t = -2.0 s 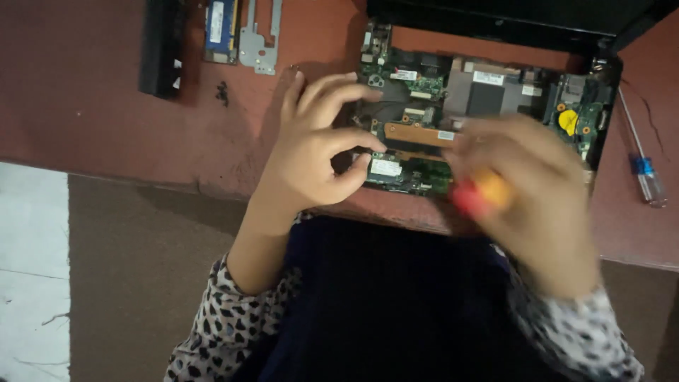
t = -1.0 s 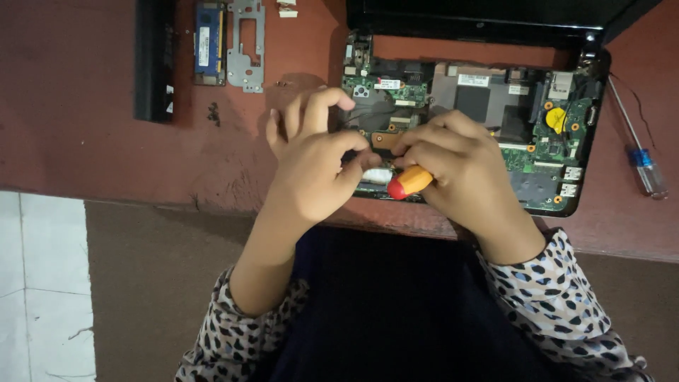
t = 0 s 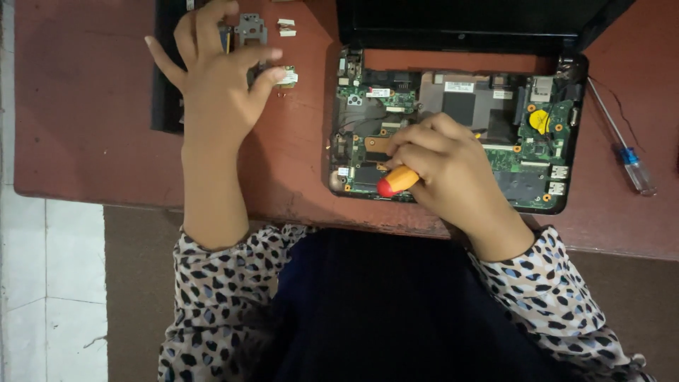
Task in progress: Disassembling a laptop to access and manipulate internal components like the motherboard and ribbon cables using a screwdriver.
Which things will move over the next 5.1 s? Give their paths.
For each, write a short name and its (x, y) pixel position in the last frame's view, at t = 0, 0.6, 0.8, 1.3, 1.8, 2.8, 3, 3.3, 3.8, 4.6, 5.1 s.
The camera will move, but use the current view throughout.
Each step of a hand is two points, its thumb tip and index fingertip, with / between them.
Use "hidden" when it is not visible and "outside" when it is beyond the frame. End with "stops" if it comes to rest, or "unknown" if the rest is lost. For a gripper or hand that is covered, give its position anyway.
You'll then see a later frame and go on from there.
yellow screwdriver with red cap: (404, 177) (403, 177) (403, 177) (594, 135) (509, 102) (448, 95) (448, 94) (446, 92) (416, 96) (425, 79) (425, 95)
small wireless card with white label: (286, 76) (285, 90) stops
left hand: (282, 63)/(276, 59) (283, 85)/(282, 81) (285, 90)/(283, 84) (376, 127)/(375, 127) (373, 143)/(369, 134) (376, 153)/(365, 136) (376, 153)/(364, 135) (377, 153)/(363, 136) (376, 153)/(364, 136) (376, 154)/(365, 135) (376, 153)/(360, 137)
right hand: (393, 163)/(394, 169) (394, 164)/(392, 168) (395, 164)/(393, 168) (602, 126)/(606, 115) (484, 110)/(504, 73) (417, 111)/(425, 91) (420, 108)/(426, 90) (414, 109)/(420, 95) (393, 119)/(385, 93) (405, 105)/(415, 41) (400, 115)/(404, 87)

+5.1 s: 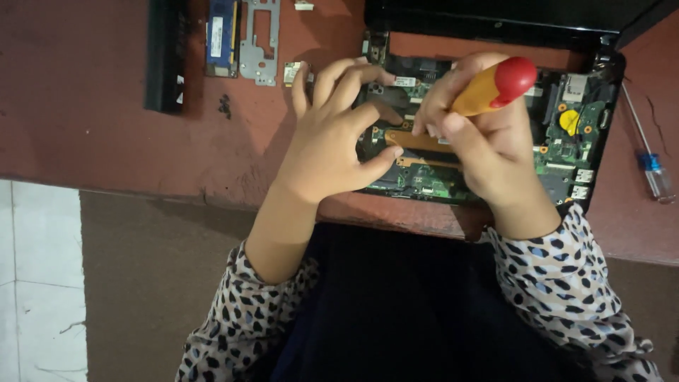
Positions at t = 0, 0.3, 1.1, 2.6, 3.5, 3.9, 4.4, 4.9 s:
yellow screwdriver with red cap: (477, 94) (476, 93) (482, 83) (483, 78) (504, 64) (531, 53) stops
left hand: (398, 150)/(382, 131) (398, 149)/(380, 130) (397, 150)/(382, 132) (398, 148)/(387, 130) (409, 139)/(397, 128) (330, 90)/(323, 91) (303, 84)/(305, 92) (302, 88)/(307, 90)
right hand: (446, 115)/(453, 83) (432, 111)/(467, 80) (454, 105)/(447, 81) (447, 105)/(461, 54) (484, 85)/(502, 23) (508, 78)/(537, 13) stops

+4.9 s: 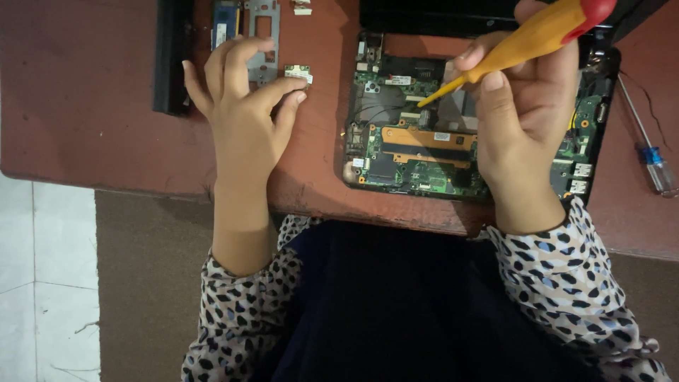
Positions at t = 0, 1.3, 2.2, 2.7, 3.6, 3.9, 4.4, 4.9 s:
yellow screwdriver with red cap: (516, 49) (422, 103) (438, 88) (455, 93) (434, 105) (430, 107) (427, 87) (436, 90)
left hand: (301, 87)/(306, 89) (395, 151)/(375, 132) (394, 152)/(376, 132) (397, 152)/(371, 134) (393, 153)/(378, 130) (394, 152)/(375, 130) stops
right hand: (495, 69)/(522, 8) (404, 125)/(420, 89) (404, 111)/(418, 86) (417, 107)/(421, 105) (397, 121)/(402, 119) (391, 124)/(394, 104) (411, 108)/(397, 103) (405, 114)/(421, 69)

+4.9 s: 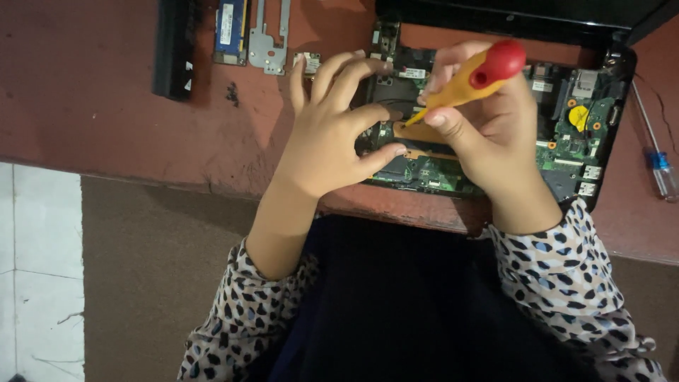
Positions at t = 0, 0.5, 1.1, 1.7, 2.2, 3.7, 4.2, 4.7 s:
yellow screwdriver with red cap: (463, 85) (473, 70) (465, 77) (448, 99) (472, 93) (461, 84) (449, 91) (487, 87)
right hand: (429, 108)/(448, 61) (454, 91)/(449, 52) (448, 98)/(445, 58) (428, 112)/(434, 86) (432, 103)/(433, 92) (446, 101)/(439, 88) (422, 113)/(435, 74) (467, 102)/(452, 93)

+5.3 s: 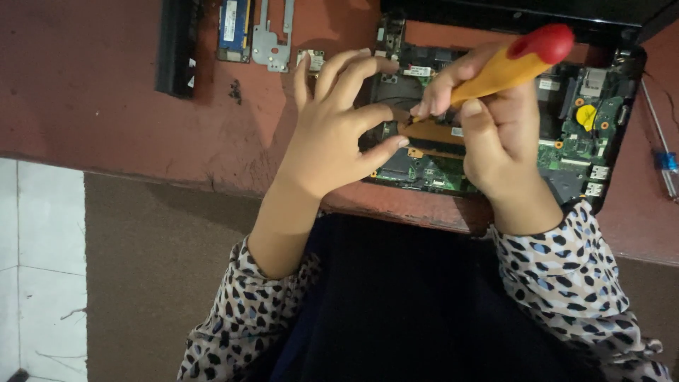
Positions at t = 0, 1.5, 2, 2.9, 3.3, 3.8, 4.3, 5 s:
yellow screwdriver with red cap: (490, 79) (468, 83) (436, 80) (459, 80) (459, 79) (464, 77) (468, 79) (423, 110)
left hand: (406, 138)/(388, 128) (406, 138)/(399, 120) (401, 139)/(405, 109) (407, 140)/(390, 127) (406, 140)/(394, 127) stops
right hand: (468, 94)/(459, 80) (434, 97)/(435, 96) (423, 102)/(403, 91) (442, 99)/(446, 51) (439, 100)/(447, 52) (441, 99)/(457, 53) (441, 101)/(465, 57) (384, 133)/(439, 97)

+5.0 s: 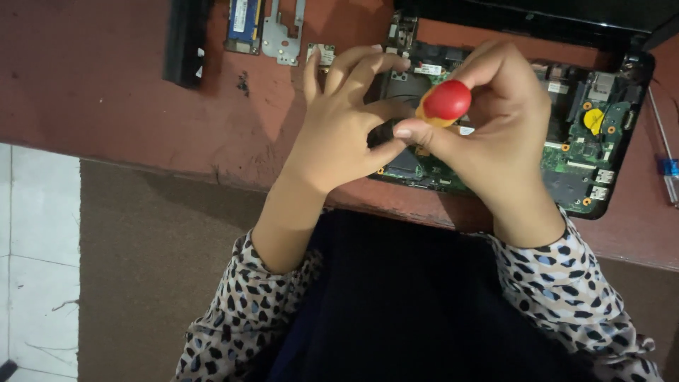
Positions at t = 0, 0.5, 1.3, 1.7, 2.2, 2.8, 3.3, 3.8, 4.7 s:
yellow screwdriver with red cap: (436, 108) (449, 105) (470, 85) (468, 80) (499, 74) (615, 67) (629, 72) (582, 89) (539, 109)
left hand: (411, 134)/(406, 126) (422, 130)/(412, 123) (414, 138)/(408, 118) (413, 137)/(407, 122) (416, 139)/(406, 124) (379, 86)/(369, 86) (320, 71)/(321, 73) stops
right hand: (395, 130)/(452, 95) (399, 140)/(415, 98) (429, 105)/(437, 78) (443, 100)/(473, 19) (465, 94)/(506, 16) (573, 72)/outside (592, 73)/outside (541, 101)/(612, 39) (502, 128)/(562, 66)

